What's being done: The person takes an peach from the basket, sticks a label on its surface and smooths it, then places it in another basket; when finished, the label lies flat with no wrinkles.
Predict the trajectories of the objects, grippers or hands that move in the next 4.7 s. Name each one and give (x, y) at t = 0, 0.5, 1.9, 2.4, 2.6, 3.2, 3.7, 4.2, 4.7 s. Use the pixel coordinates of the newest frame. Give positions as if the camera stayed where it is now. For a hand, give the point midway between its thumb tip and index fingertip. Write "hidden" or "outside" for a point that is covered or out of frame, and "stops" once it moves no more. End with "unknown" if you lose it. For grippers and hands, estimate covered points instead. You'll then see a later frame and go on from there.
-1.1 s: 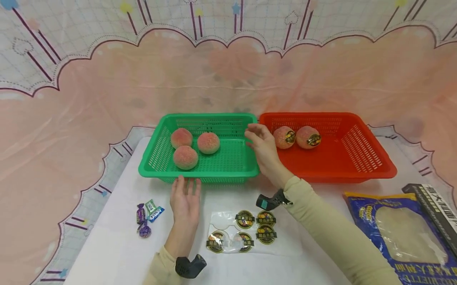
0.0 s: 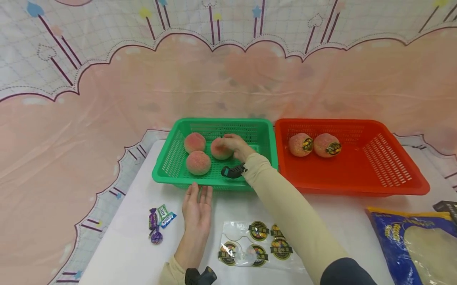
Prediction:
pink peach: (221, 149) (221, 143) (282, 197) (284, 209) (282, 206) (280, 205) (280, 206) (282, 208) (284, 207)
round black and gold label: (258, 231) (258, 231) (258, 231) (258, 231) (258, 231) (258, 231) (260, 227) (259, 219) (279, 220)
left hand: (191, 182) (190, 182) (191, 181) (191, 181) (191, 181) (245, 204) (256, 226) (258, 219) (275, 216)
right hand: (216, 138) (218, 133) (279, 186) (278, 199) (277, 195) (277, 199) (278, 201) (281, 205) (288, 223)

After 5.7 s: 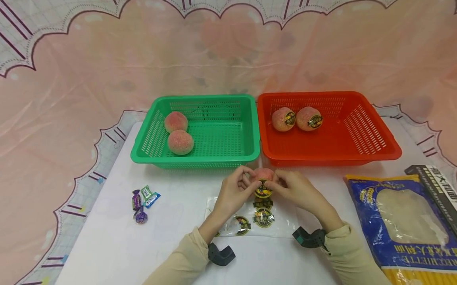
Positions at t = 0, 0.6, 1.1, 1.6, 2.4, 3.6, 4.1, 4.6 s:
pink peach: (264, 180) (263, 180) (263, 180) (261, 180) (262, 183) (262, 186) (266, 185) (288, 145)
round black and gold label: (264, 189) (263, 187) (263, 188) (261, 188) (262, 186) (262, 190) (262, 190) (284, 151)
left hand: (253, 180) (253, 175) (253, 175) (256, 177) (260, 182) (262, 182) (263, 179) (283, 139)
right hand: (266, 187) (267, 185) (259, 174) (257, 174) (259, 176) (268, 171) (338, 157) (349, 154)

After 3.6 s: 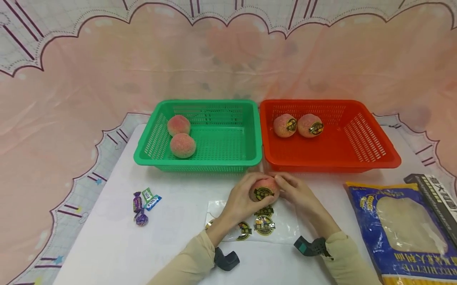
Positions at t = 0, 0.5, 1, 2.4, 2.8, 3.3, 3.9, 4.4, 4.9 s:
pink peach: (264, 190) (268, 189) (291, 150) (289, 145) stops
round black and gold label: (264, 194) (264, 194) (287, 156) (293, 147) stops
left hand: (264, 187) (266, 184) (286, 144) (286, 137) (290, 136) (264, 153) (191, 169) (180, 163) (179, 164)
right hand: (270, 176) (340, 164) (350, 160) (353, 160) (347, 162) (323, 170) (278, 150) (226, 123) (192, 129)

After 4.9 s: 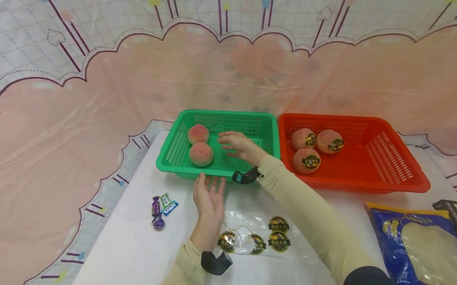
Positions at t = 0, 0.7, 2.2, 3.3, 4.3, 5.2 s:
pink peach: (201, 154) (202, 155) (253, 159) (275, 200) (275, 197) (275, 194)
left hand: (199, 171) (200, 172) (200, 172) (211, 177) (251, 216) (253, 218)
right hand: (213, 138) (194, 146) (249, 146) (270, 190) (277, 192) (283, 225)

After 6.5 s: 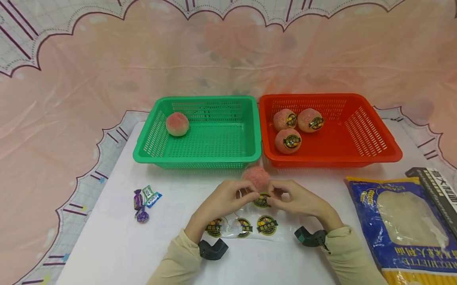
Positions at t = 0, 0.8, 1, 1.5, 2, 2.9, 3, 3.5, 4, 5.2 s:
round black and gold label: (262, 200) (258, 188) (258, 187) (258, 187) (259, 187) (257, 192) (257, 192) (258, 191) stops
left hand: (252, 198) (248, 186) (247, 185) (242, 183) (245, 174) (254, 182) (254, 182) (252, 178) stops
right hand: (266, 201) (260, 188) (258, 188) (261, 187) (263, 181) (255, 180) (256, 181) (258, 183) (257, 180) (251, 184)

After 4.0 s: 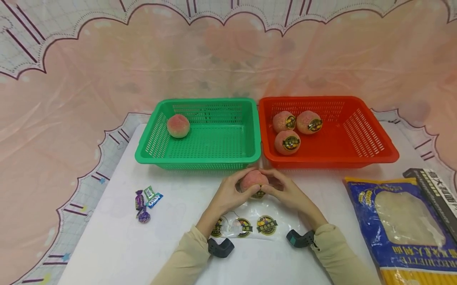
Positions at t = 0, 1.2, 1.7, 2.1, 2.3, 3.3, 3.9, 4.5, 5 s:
pink peach: (254, 184) (254, 184) (254, 184) (254, 185) (254, 185) (312, 147) (323, 139) (320, 142) (321, 144)
round black and gold label: (258, 192) (260, 189) (259, 190) (257, 192) (256, 193) (318, 152) (329, 143) (325, 148) (326, 150)
left hand: (253, 177) (252, 177) (251, 177) (253, 179) (254, 180) (309, 138) (320, 132) (318, 138) (321, 144)
right hand: (257, 181) (252, 184) (282, 171) (338, 161) (345, 157) (343, 157) stops

